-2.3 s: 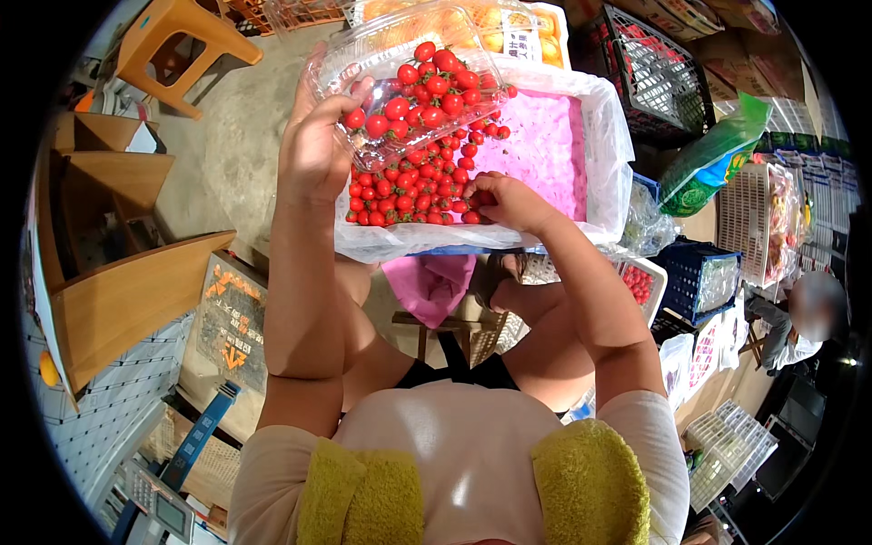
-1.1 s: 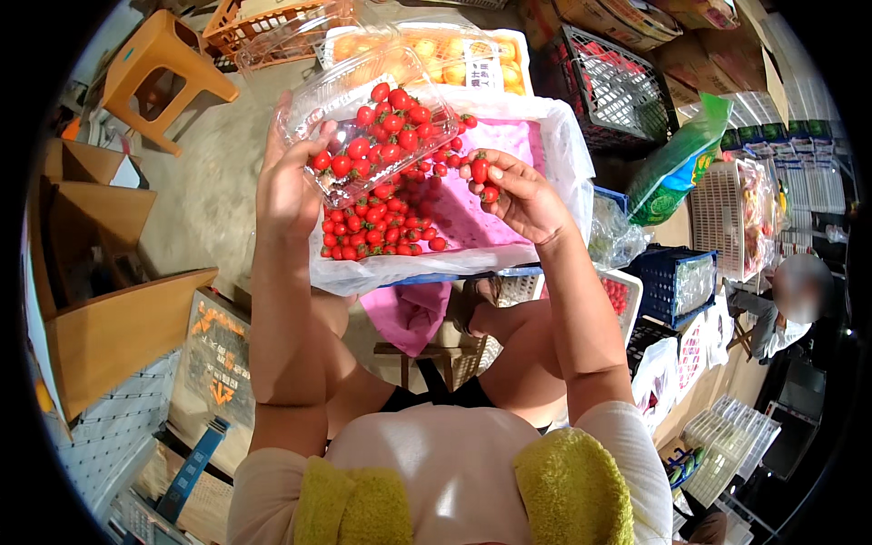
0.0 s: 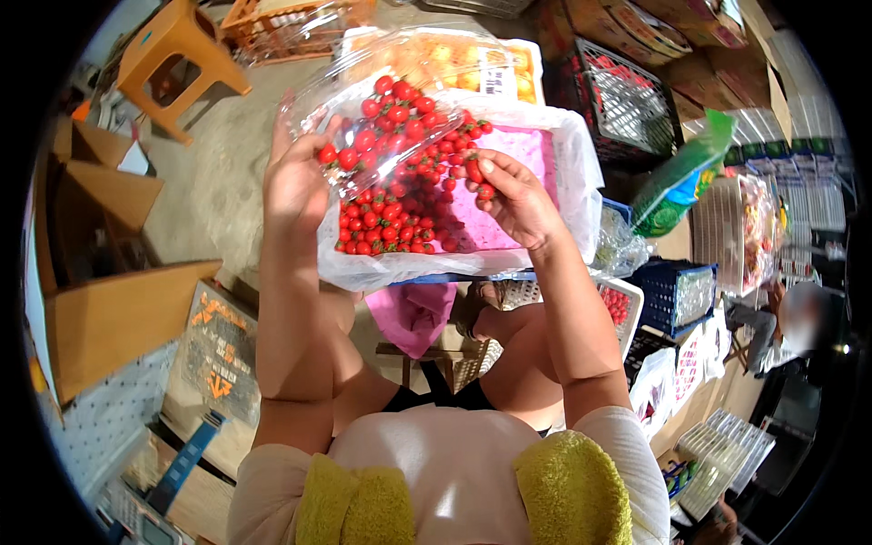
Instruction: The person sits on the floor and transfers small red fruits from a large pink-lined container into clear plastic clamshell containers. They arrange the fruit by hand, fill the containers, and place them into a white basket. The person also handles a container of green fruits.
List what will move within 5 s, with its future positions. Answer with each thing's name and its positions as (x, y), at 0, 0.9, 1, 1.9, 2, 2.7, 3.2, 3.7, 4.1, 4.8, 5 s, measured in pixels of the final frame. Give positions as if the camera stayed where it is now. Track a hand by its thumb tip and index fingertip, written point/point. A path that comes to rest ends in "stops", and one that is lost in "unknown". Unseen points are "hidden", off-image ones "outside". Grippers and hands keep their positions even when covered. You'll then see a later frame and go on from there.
clear plastic clamshell with cherry tomatoes: (379, 116) (333, 84) (332, 86) (354, 107) (357, 107) (370, 111) (356, 93) (356, 103) (358, 103) (360, 103) (372, 109)
handful of cherry tomatoes: (480, 178) (415, 222) (408, 227) hidden hidden hidden hidden hidden hidden hidden hidden
handful of cherry tomatoes: hidden hidden hidden hidden hidden hidden hidden hidden (429, 219) (440, 205) (470, 189)
left hand: (325, 137)/(299, 93) (312, 110)/(273, 86) (302, 110)/(264, 89) (301, 138)/(277, 98) (304, 134)/(277, 97) (316, 142)/(312, 120) (329, 125)/(281, 98) (317, 129)/(286, 94) (308, 131)/(286, 95) (314, 132)/(294, 96) (319, 138)/(291, 97)
right hand: (487, 161)/(470, 155) (311, 216)/(307, 206) (391, 185)/(383, 191) (472, 227)/(473, 219) (467, 231)/(467, 220) (458, 194)/(461, 186) (378, 215)/(366, 187) (441, 250)/(442, 226) (414, 227)/(418, 210) (453, 166)/(416, 182) (491, 151)/(451, 155)

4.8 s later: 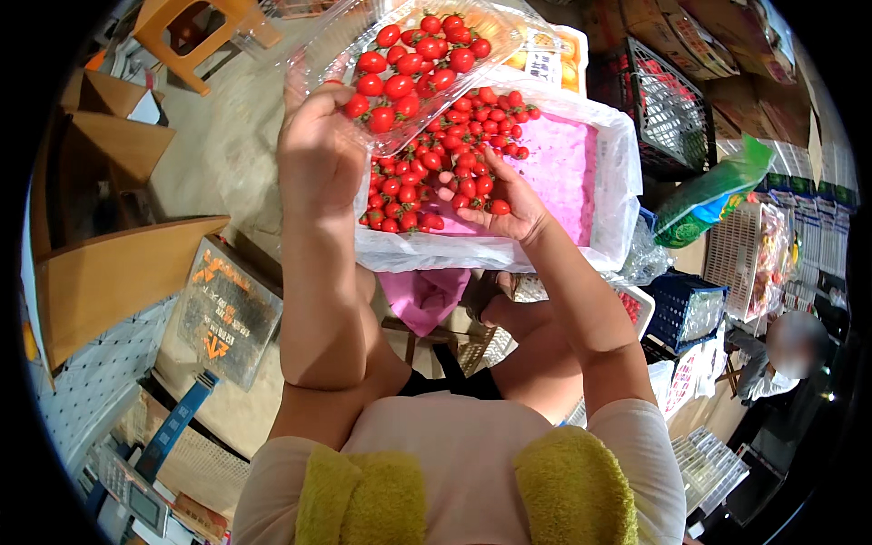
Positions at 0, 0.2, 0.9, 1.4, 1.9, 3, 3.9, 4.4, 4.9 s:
clear plastic clamshell with cherry tomatoes: (406, 65) (417, 74) (498, 144) (491, 127) (484, 125) (468, 116) (496, 144) (489, 139) (436, 78)
handful of cherry tomatoes: (474, 185) (509, 173) (556, 132) hidden hidden hidden hidden hidden hidden
left hand: (350, 92)/(328, 50) (354, 99)/(325, 51) (464, 150)/(460, 90) (439, 146)/(433, 70) (428, 149)/(425, 65) (415, 131)/(401, 64) (450, 159)/(455, 86) (451, 157)/(452, 84) (369, 114)/(353, 54)
right hand: (493, 146)/(451, 157) (536, 136)/(492, 135) (624, 113)/(571, 84) (522, 159)/(508, 164) (473, 154)/(458, 160) (618, 127)/(594, 117) (597, 144)/(591, 128) (534, 167)/(540, 146) (536, 148)/(548, 136)

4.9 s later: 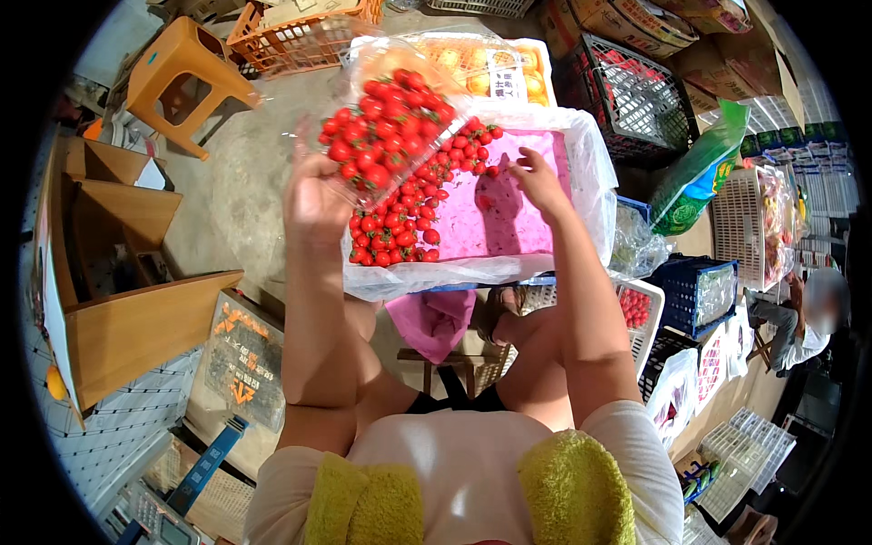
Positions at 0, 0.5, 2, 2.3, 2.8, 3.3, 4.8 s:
clear plastic clamshell with cherry tomatoes: (388, 123) (344, 116) (417, 142) (371, 120) (269, 124) (276, 123) (341, 125)
handful of cherry tomatoes: hidden hidden hidden hidden hidden (362, 183) (482, 176)
left hand: (335, 166)/(316, 115) (303, 161)/(277, 120) (372, 173)/(360, 114) (329, 162)/(306, 107) (245, 174)/(214, 148) (251, 173)/(222, 139) (310, 162)/(287, 116)
right hand: (507, 165)/(519, 151) (448, 144)/(467, 128) (494, 103)/(483, 65) (488, 131)/(482, 128) (396, 155)/(408, 139) (349, 194)/(354, 177) (493, 145)/(461, 162)

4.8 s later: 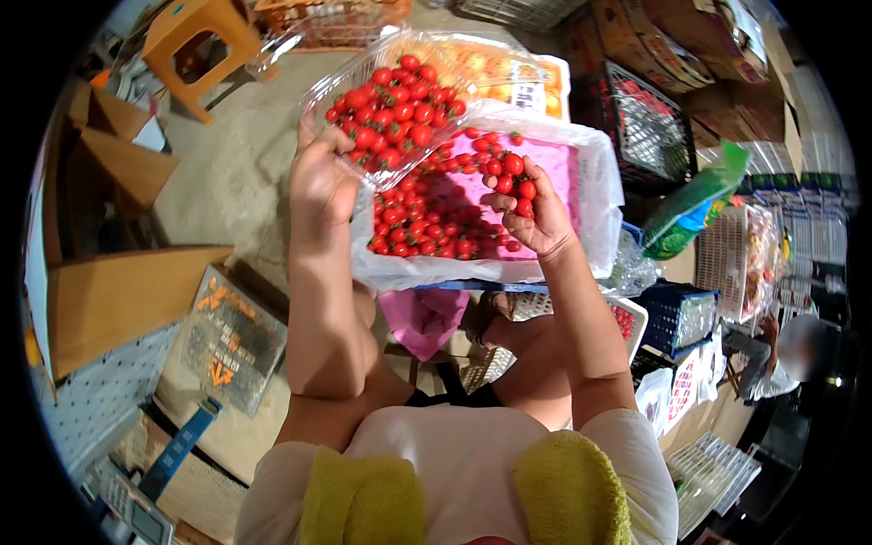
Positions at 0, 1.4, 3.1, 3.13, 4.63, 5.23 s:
clear plastic clamshell with cherry tomatoes: (388, 109) (466, 142) (476, 173) (476, 174) (469, 150) (445, 125)
left hand: (352, 140)/(330, 89) (417, 169)/(410, 99) (442, 185)/(449, 130) (443, 186)/(450, 130) (419, 168)/(418, 113) (392, 155)/(387, 97)
right hand: (527, 156)/(495, 166) (434, 258)/(440, 212) (512, 187)/(504, 145) (516, 187)/(508, 145) (498, 255)/(493, 227) (455, 262)/(451, 237)

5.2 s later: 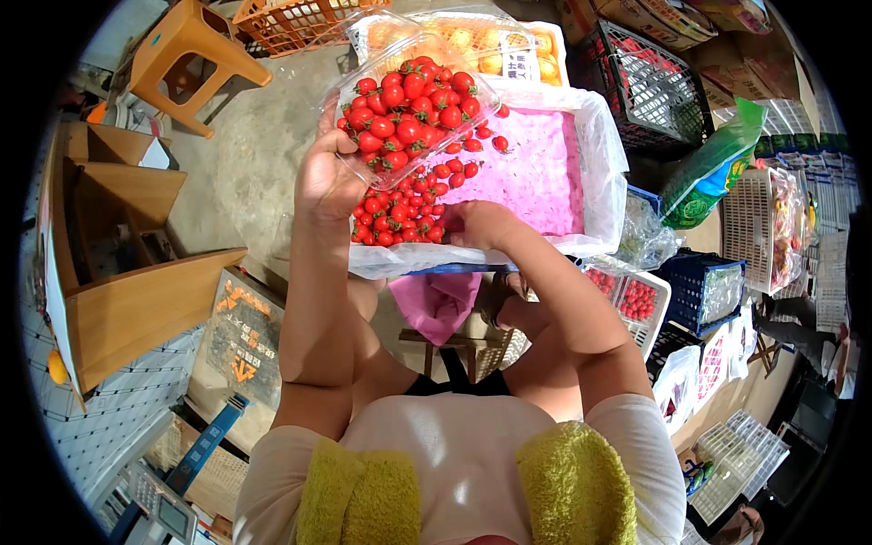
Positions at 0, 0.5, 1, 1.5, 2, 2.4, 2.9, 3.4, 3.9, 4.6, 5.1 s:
clear plastic clamshell with cherry tomatoes: (409, 106) (414, 114) (435, 126) (528, 211) (549, 325) (541, 328) (561, 320) (573, 328) (557, 328) (579, 349) (583, 355)
left hand: (356, 146)/(348, 89) (359, 146)/(352, 91) (383, 156)/(380, 98) (451, 211)/(483, 150) (511, 284)/(509, 243) (521, 307)/(504, 252) (474, 237)/(472, 203) (394, 228)/(412, 212) (404, 188)/(407, 170) (601, 359)/(628, 333) (572, 361)/(595, 353)
right hand: (452, 244)/(447, 219) (450, 242)/(451, 221) (540, 111)/(541, 104) (629, 194)/(618, 162) (635, 334)/(613, 291) (606, 330)/(600, 299) (626, 320)/(609, 301) (638, 329)/(619, 311) (626, 325)/(610, 310) (630, 326)/(609, 302) (604, 357)/(611, 312)

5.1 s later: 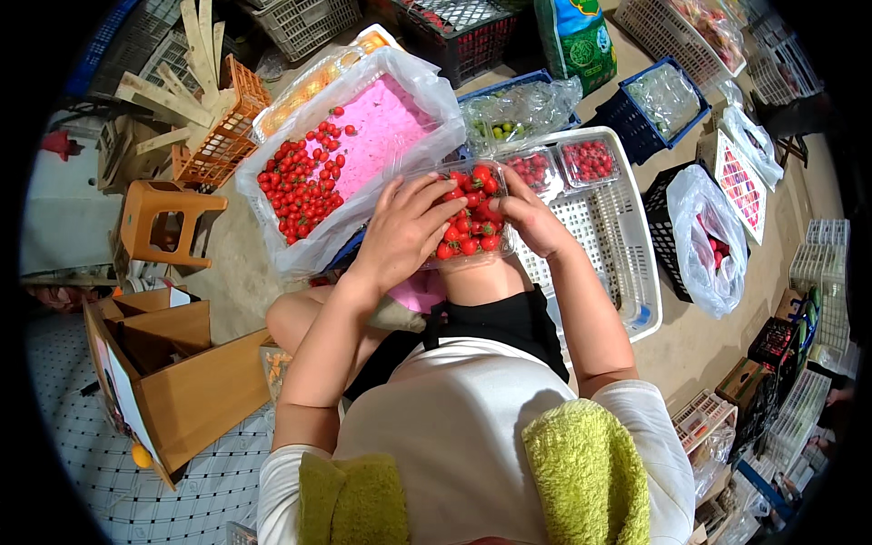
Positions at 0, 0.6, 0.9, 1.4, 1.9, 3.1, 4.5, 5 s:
clear plastic clamshell with cherry tomatoes: (463, 214) (458, 214) (459, 211) (461, 208) (462, 207) (530, 199) (529, 178) (529, 178)
empty clear plastic clamshell: hidden hidden hidden hidden hidden (612, 296) (554, 312) (562, 311)
left hand: (442, 222)/(456, 200) (427, 204)/(435, 188) (409, 201)/(405, 168) (403, 183)/(407, 162) (403, 197)/(403, 172) (506, 258)/(487, 194) (513, 212)/(531, 205) (461, 234)/(483, 218)
right hand: (493, 204)/(481, 168) (494, 173)/(489, 166) (499, 172)/(492, 168) (506, 155)/(492, 157) (509, 174)/(504, 156) (575, 229)/(566, 208) (526, 337)/(528, 339) (557, 329)/(557, 332)

